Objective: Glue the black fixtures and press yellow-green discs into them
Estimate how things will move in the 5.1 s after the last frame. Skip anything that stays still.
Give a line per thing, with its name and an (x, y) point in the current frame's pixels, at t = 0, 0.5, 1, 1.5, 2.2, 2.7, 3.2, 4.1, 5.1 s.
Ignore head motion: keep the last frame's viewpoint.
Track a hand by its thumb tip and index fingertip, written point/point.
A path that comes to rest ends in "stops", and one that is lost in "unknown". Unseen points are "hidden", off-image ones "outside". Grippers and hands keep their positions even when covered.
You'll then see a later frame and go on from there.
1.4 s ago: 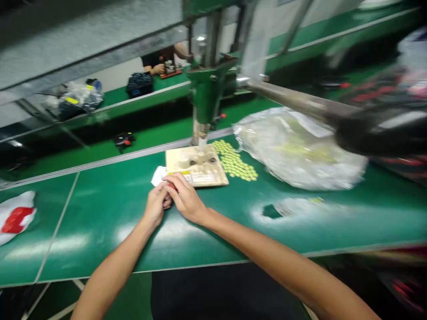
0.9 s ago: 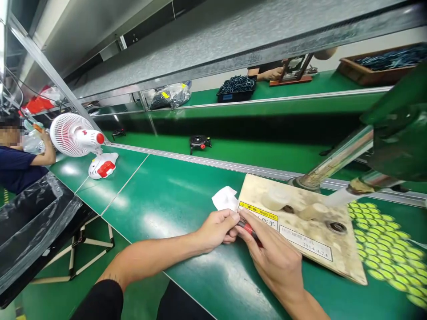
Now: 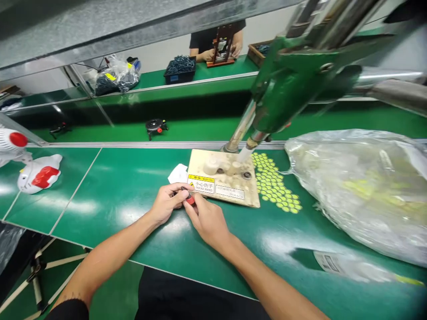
red and black plastic part: (190, 200) (188, 199) (193, 203) (214, 215) (256, 227) (267, 230) (225, 238) (196, 216) hidden
red and black plastic part: (205, 201) (205, 201) (205, 201) (222, 217) (265, 233) (278, 240) (221, 230) (195, 208) hidden
left hand: (190, 191)/(191, 191) (190, 186)/(187, 194) (187, 193)/(189, 199) (175, 181)/(173, 178) (173, 186)/(170, 180) (173, 175)/(176, 187) (183, 184)/(184, 195) (191, 199)/(198, 206) (180, 172)/(179, 175)
right hand: (185, 200)/(188, 203) (183, 201)/(189, 206) (196, 198)/(198, 219) (212, 217)/(203, 210) (252, 229)/(245, 214) (270, 233)/(259, 216) (215, 233)/(215, 227) (191, 208)/(190, 219) outside

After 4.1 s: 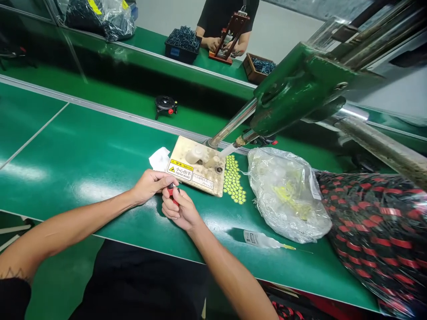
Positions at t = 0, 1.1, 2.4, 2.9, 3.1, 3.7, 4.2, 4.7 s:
handful of red and black plastic parts: hidden hidden hidden hidden hidden (164, 200) (167, 186) (176, 185)
left hand: (175, 180)/(175, 188) (166, 153)/(163, 156) (154, 126)/(158, 129) (170, 117)/(167, 121) (164, 116)/(160, 119) (134, 110)/(128, 108) (158, 158)/(152, 166) (166, 170)/(154, 180)
right hand: (171, 189)/(165, 199) (294, 316)/(277, 315) unknown

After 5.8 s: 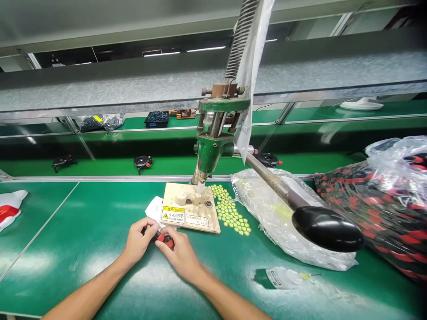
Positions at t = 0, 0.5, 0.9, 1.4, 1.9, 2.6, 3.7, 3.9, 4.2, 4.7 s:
handful of red and black plastic parts: (165, 238) (165, 239) (165, 233) (165, 232) (176, 232) (172, 229) (172, 237) (168, 243) (167, 246) (165, 240)
left hand: (159, 224)/(157, 231) (158, 221)/(156, 230) (156, 221)/(153, 222) (158, 224)/(158, 228) (158, 223)/(156, 225) (169, 246)/(164, 252) (168, 243)/(171, 235) (164, 233)/(167, 230) (160, 226)/(161, 230) (155, 217)/(154, 219)
right hand: (157, 241)/(159, 239) (154, 242)/(159, 241) (157, 237)/(163, 234) (168, 232)/(163, 237) (172, 219)/(167, 226) (163, 230)/(167, 231) (167, 227)/(169, 234) (167, 225)/(166, 235) (163, 227)/(162, 243) (158, 232)/(161, 237)

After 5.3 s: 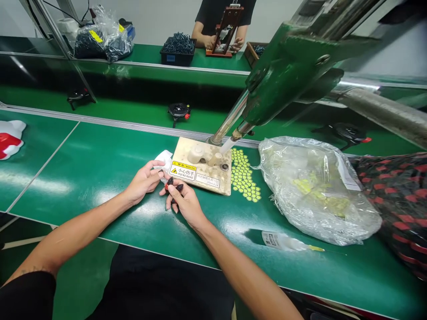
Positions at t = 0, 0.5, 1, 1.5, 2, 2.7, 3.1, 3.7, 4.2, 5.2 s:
handful of red and black plastic parts: (173, 191) (173, 191) (176, 191) (178, 192) (174, 196) (186, 187) (183, 188) (173, 190) (174, 194) (176, 186)
left hand: (167, 172)/(165, 167) (169, 177)/(168, 178) (169, 177)/(169, 183) (172, 179)/(169, 181) (171, 184)/(173, 191) (182, 203)/(166, 204) (180, 200)/(166, 208) (166, 185)/(153, 194) (170, 188)/(156, 194) (166, 176)/(165, 172)
right hand: (168, 183)/(167, 186) (164, 187)/(166, 195) (162, 189)/(166, 195) (167, 188)/(170, 195) (170, 188)/(164, 200) (188, 175)/(179, 179) (183, 181)/(178, 183) (171, 195)/(171, 195) (170, 184)/(167, 197) (169, 184)/(168, 189)

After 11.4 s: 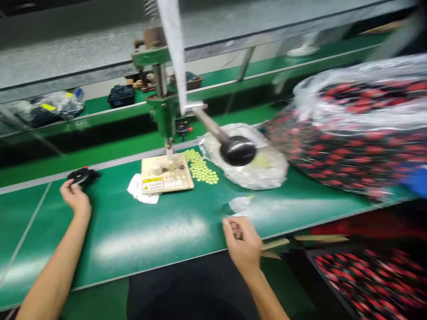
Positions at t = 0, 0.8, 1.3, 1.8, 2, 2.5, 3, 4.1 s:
black round fixture with red tab: (81, 178) (131, 232) (141, 232) (149, 216) stops
glue bottle with needle tip: (240, 204) (223, 215) (196, 194) (166, 175) (169, 177) (165, 191) (161, 198) (159, 198)
left hand: (82, 180)/(79, 177) (129, 246)/(131, 227) (137, 245)/(132, 221) (145, 213)/(152, 208) (144, 211)/(151, 205) (146, 211)/(153, 208) stops
right hand: (226, 221)/(227, 225) (219, 221)/(220, 210) (203, 191)/(198, 191) (170, 161)/(165, 171) (171, 166)/(172, 174) (165, 189)/(168, 191) (157, 199)/(164, 201) (156, 198)/(161, 199)

